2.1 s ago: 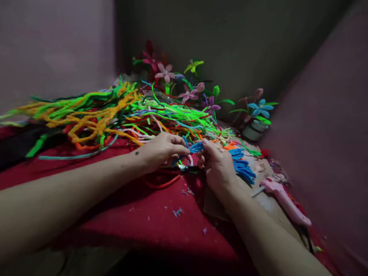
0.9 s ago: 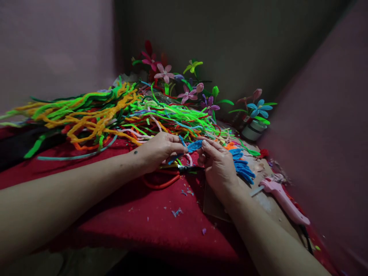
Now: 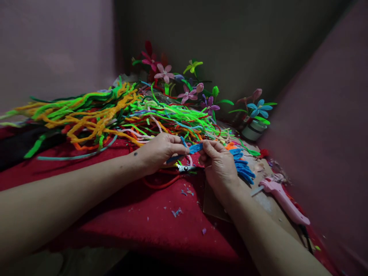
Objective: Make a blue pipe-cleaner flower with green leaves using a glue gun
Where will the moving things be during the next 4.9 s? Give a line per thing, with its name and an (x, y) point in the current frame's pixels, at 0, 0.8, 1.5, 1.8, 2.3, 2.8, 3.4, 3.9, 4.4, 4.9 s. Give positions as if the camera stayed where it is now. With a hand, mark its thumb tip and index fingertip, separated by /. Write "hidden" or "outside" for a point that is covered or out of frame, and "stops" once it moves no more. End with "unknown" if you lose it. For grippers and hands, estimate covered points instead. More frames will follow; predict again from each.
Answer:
blue pipe-cleaner petal: (193, 149) (193, 146) (199, 146) (194, 144) (186, 150) (186, 151) (185, 153) (189, 149) (196, 144) (197, 148)
left hand: (190, 154)/(186, 153) (192, 150)/(188, 155) (194, 150)/(191, 149) (193, 146)/(188, 147) (191, 140)/(190, 142) (192, 144)/(188, 146) (191, 145)/(186, 147) (190, 138)/(187, 143) (194, 152)/(192, 148) (190, 153)/(189, 153)
right hand: (204, 141)/(203, 144) (200, 141)/(197, 144) (192, 148)/(193, 155) (194, 147)/(194, 153) (184, 153)/(183, 159) (184, 157)/(184, 165) (181, 159)/(182, 162) (188, 153)/(191, 158) (194, 148)/(201, 152) (191, 149)/(196, 161)

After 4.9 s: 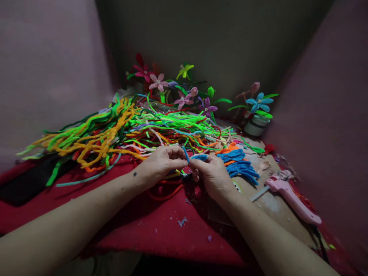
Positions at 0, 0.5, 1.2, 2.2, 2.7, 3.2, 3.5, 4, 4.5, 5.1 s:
left hand: (189, 164)/(189, 164) (191, 164)/(189, 163) (189, 162)/(185, 167) (190, 162)/(185, 167) (190, 163)/(186, 163) (187, 165)/(190, 167) (188, 165)/(191, 166) (189, 166)/(187, 170) (189, 172)/(184, 174) (184, 158)/(185, 168)
right hand: (189, 160)/(196, 171) (191, 160)/(195, 170) (192, 154)/(191, 166) (196, 151)/(194, 163) (190, 159)/(190, 164) (189, 162)/(191, 167) (191, 161)/(194, 167) (191, 163)/(190, 166) (190, 164)/(194, 170) (188, 166)/(189, 166)

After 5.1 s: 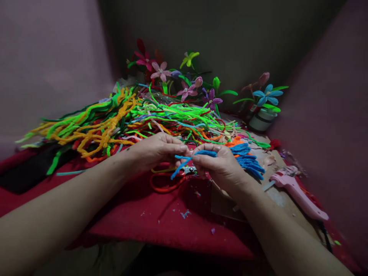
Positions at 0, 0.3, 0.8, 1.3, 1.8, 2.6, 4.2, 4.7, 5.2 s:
blue pipe-cleaner petal: (197, 155) (198, 154) (203, 149) (203, 141) (205, 145) (239, 140) (240, 145) stops
left hand: (188, 149)/(188, 160) (191, 152)/(195, 174) (186, 157)/(187, 156) (191, 155)/(186, 166) (194, 159)/(190, 169) (232, 146)/(227, 148) (266, 173)/(247, 181) unknown
right hand: (192, 157)/(194, 158) (193, 157)/(193, 159) (198, 154)/(205, 160) (193, 150)/(195, 158) (194, 148)/(196, 158) (173, 189)/(188, 196) (174, 185)/(176, 181) (174, 185)/(188, 192) (176, 188)/(182, 195)

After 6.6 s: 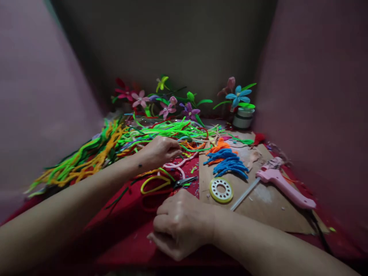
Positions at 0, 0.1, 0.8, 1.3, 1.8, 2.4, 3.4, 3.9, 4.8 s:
scissors with red and yellow handles: (167, 187) (167, 187) (165, 176) (168, 165) (167, 169) stops
left hand: (181, 152)/(179, 156) (168, 166)/(167, 169) (159, 171)/(160, 172) (163, 167)/(165, 168) (179, 196)/(179, 197) (129, 167)/(135, 168) (136, 164)/(134, 168) (117, 168)/(114, 171) (150, 155)/(152, 157)
right hand: (153, 238)/(166, 237) (150, 253)/(163, 249) (145, 256)/(153, 254) (147, 255)/(158, 250) (150, 244)/(160, 249) (148, 242)/(160, 244) stops

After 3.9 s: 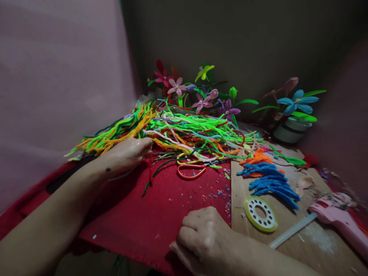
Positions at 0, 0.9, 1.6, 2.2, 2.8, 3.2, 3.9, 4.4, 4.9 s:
thin green stem with pale stamens: hidden hidden hidden hidden hidden hidden hidden (162, 150) (170, 154)
left hand: (148, 152)/(145, 155) (178, 147)/(179, 149) (172, 146)/(171, 151) (171, 152)/(168, 154) (173, 150)/(170, 151) (171, 147)/(171, 146) (170, 151)/(170, 153) (159, 148)/(159, 151) (167, 154)/(163, 157)
right hand: (174, 244)/(186, 251) (173, 245)/(185, 251) (174, 244)/(186, 251) (174, 246)/(186, 254) (175, 246)/(186, 252) (174, 244)/(186, 251) (175, 245)/(186, 252) (175, 244)/(187, 251) (182, 217)/(176, 221)

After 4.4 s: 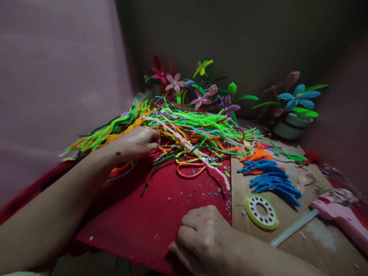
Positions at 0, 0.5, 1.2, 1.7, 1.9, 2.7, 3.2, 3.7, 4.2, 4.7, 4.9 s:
thin green stem with pale stamens: (160, 148) (168, 152) (227, 159) (230, 162) (229, 163) (228, 165) (223, 181) (221, 176) (217, 189) (213, 191) (208, 175)
left hand: (157, 146)/(157, 149) (165, 151)/(160, 155) (219, 176)/(217, 182) (218, 179)/(225, 173) (212, 184)/(221, 183) (208, 187)/(217, 187) (202, 167)/(209, 166) (222, 165)/(213, 172) (197, 198)/(192, 201) (217, 166)/(219, 167) (210, 154)/(210, 157)
right hand: (174, 244)/(186, 251) (181, 216)/(175, 221) (227, 160)/(215, 165) (235, 157)/(226, 167) (233, 156)/(230, 168) (236, 156)/(223, 158) (227, 164)/(227, 168) (219, 171)/(218, 177) (224, 165)/(215, 166) (213, 175)/(208, 185) (210, 176)/(201, 185)

